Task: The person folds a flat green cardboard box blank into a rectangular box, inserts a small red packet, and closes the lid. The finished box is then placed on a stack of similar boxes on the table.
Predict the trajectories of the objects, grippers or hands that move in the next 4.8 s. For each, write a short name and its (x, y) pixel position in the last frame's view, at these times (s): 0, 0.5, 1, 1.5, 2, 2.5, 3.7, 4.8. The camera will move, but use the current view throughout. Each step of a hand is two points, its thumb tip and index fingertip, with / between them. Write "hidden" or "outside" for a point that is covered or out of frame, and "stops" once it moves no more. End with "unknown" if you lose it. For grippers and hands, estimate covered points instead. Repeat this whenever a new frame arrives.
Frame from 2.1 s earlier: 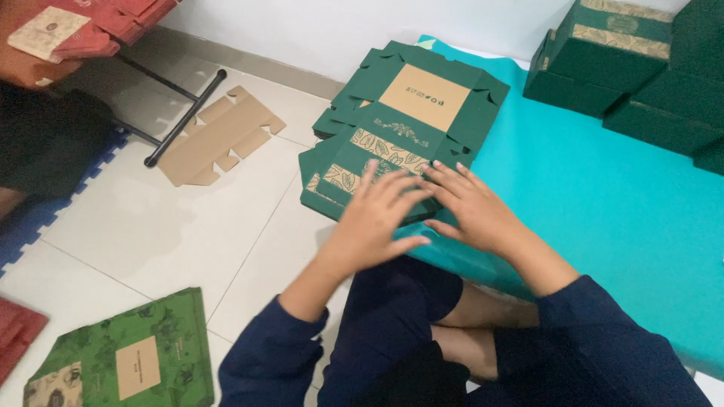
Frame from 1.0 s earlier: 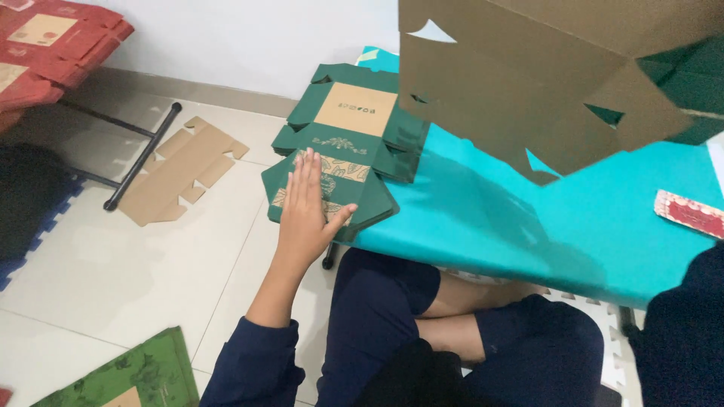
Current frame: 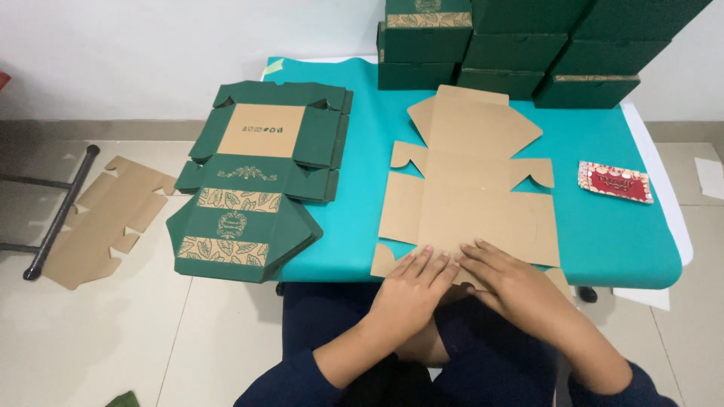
green and brown cardboard box blank: (472, 194) (467, 182) (468, 178) (469, 185) (466, 185) (465, 184) (456, 186) (462, 191)
left hand: (443, 286)/(455, 266) (462, 241)/(465, 214) (454, 293)/(452, 243) (424, 295)/(414, 237) (427, 297)/(413, 238) (447, 293)/(429, 226) (465, 288)/(451, 224) (457, 283)/(452, 229)
right hand: (469, 296)/(459, 257) (493, 247)/(495, 219) (463, 275)/(465, 244) (439, 274)/(447, 239) (499, 259)/(517, 234) (486, 261)/(488, 225) (482, 182)/(478, 160) (473, 245)/(469, 238)

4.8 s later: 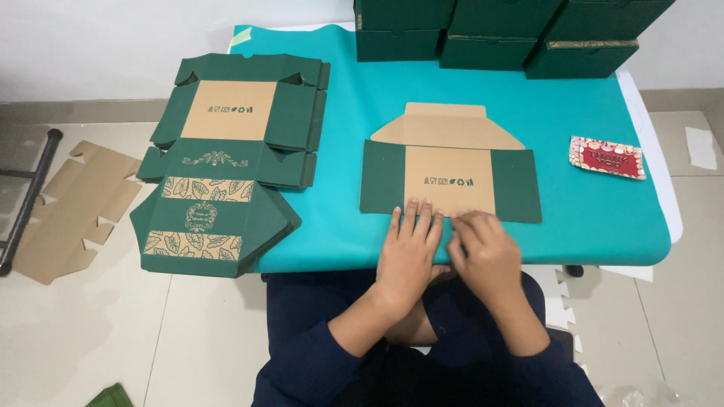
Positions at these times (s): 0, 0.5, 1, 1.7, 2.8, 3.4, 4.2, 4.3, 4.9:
green and brown cardboard box blank: (449, 175) (448, 176) (449, 175) (464, 179) (461, 191) (462, 193) (460, 191) (461, 190) (700, 151)
left hand: (446, 269)/(440, 214) (441, 273)/(421, 219) (395, 208)/(354, 168) (388, 209)/(380, 184) (441, 279)/(434, 229) (440, 270)/(434, 230) (439, 287)/(434, 233) (439, 289)/(436, 234) (439, 292)/(442, 237)
right hand: (462, 231)/(457, 223) (490, 227)/(483, 223) (487, 230)/(481, 222) (485, 235)/(482, 219) (440, 250)/(438, 234) (442, 250)/(437, 239) (548, 204)/(574, 180) (548, 185)/(574, 163) (676, 203)/(697, 192)

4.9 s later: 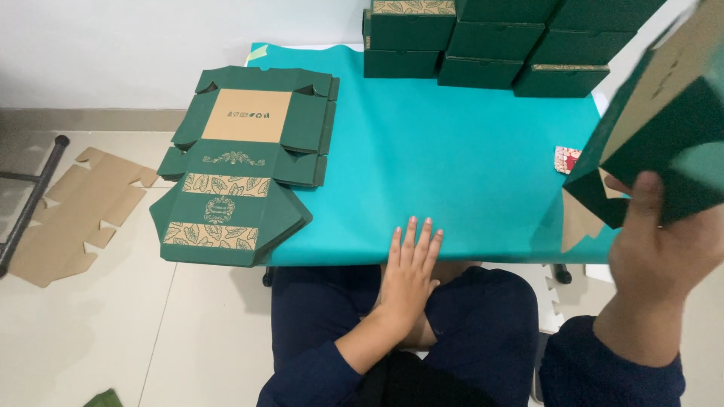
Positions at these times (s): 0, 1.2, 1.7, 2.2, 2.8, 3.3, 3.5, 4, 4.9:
green and brown cardboard box blank: (656, 141) (458, 190) (459, 188) (459, 187) (463, 192) (461, 186) (460, 186) (461, 187) (466, 186)
left hand: (439, 284)/(442, 230) (355, 205)/(351, 192) (364, 229)/(366, 208) (364, 239)/(366, 212) (376, 253)/(380, 219) (379, 257)/(380, 217) (381, 257)/(384, 214) (383, 259)/(383, 216) (393, 260)/(383, 215)
right hand: (641, 185)/(656, 175) (392, 258)/(401, 222) (374, 241)/(375, 209) (372, 239)/(374, 216) (405, 262)/(393, 210) (435, 202)/(439, 176) (418, 220)/(411, 209) (448, 232)/(441, 221) (479, 214)/(485, 209)

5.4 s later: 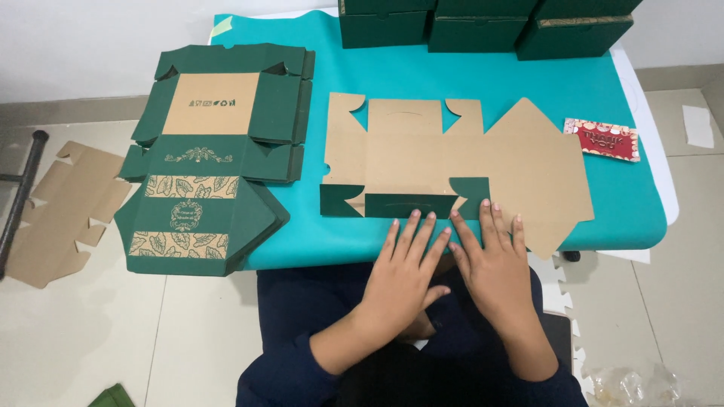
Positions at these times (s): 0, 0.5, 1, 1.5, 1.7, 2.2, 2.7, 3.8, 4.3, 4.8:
green and brown cardboard box blank: (455, 172) (454, 172) (454, 170) (454, 169) (454, 171) (456, 168) (456, 168) (460, 188) (442, 170) (445, 164)
left hand: (446, 294)/(448, 231) (450, 269)/(449, 219) (449, 276)/(456, 217) (458, 261)/(456, 218) (458, 263)/(457, 219) (454, 262)/(456, 219) (455, 264)/(457, 219) (398, 276)/(402, 230) (394, 268)/(403, 263) (401, 261)/(402, 262)
right hand: (452, 246)/(453, 213) (448, 242)/(453, 213) (459, 245)/(473, 219) (533, 217)/(539, 202) (521, 205)/(542, 187) (506, 236)/(497, 212) (518, 235)/(504, 217) (423, 309)/(429, 300) (416, 273)/(424, 265) (424, 274)/(414, 260)

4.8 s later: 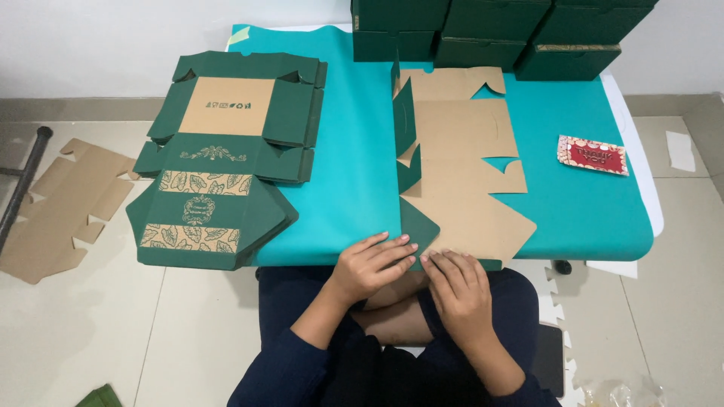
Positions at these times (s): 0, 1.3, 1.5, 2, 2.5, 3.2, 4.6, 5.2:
green and brown cardboard box blank: (455, 170) (447, 209) (453, 217) (454, 193) stops
left hand: (411, 259)/(411, 261) (326, 242)/(326, 223) (320, 222)/(311, 181) (347, 231)/(348, 215) (344, 228)/(346, 224) (345, 231)/(344, 228) (408, 252)/(418, 229) (407, 264)/(409, 241)
right hand: (432, 273)/(423, 259) (464, 277)/(449, 267) (424, 271)/(415, 265) (400, 229)/(404, 222) (385, 229)/(378, 215) (395, 242)/(392, 235) (435, 222)/(437, 216) (413, 219)/(433, 231)

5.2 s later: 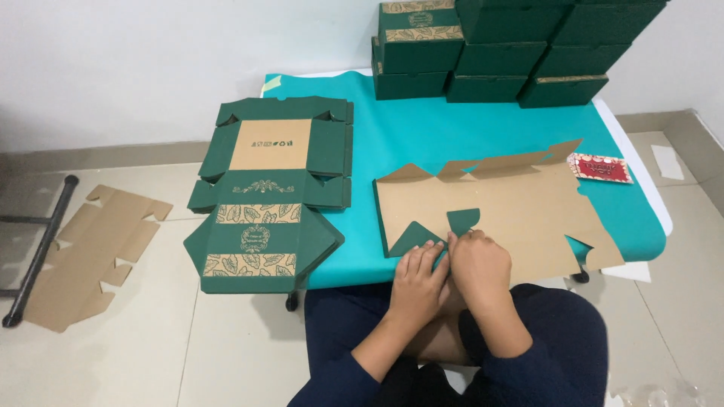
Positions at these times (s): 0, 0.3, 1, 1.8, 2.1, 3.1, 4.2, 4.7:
green and brown cardboard box blank: (484, 210) (482, 212) (490, 210) (490, 203) (491, 202) (477, 180) (468, 183) (452, 178)
left hand: (450, 276)/(451, 255) (447, 279)/(449, 257) (452, 282)/(451, 260) (450, 268)/(445, 237) (445, 268)/(443, 234) (441, 228)/(423, 210) (499, 265)/(477, 213) (508, 262)/(484, 209)
right hand: (450, 235)/(468, 245) (449, 230)/(466, 246) (444, 233)/(462, 241) (476, 250)/(477, 221) (483, 240)/(480, 230) (512, 208)/(507, 201) (582, 240)/(573, 213) (572, 243)/(562, 225)

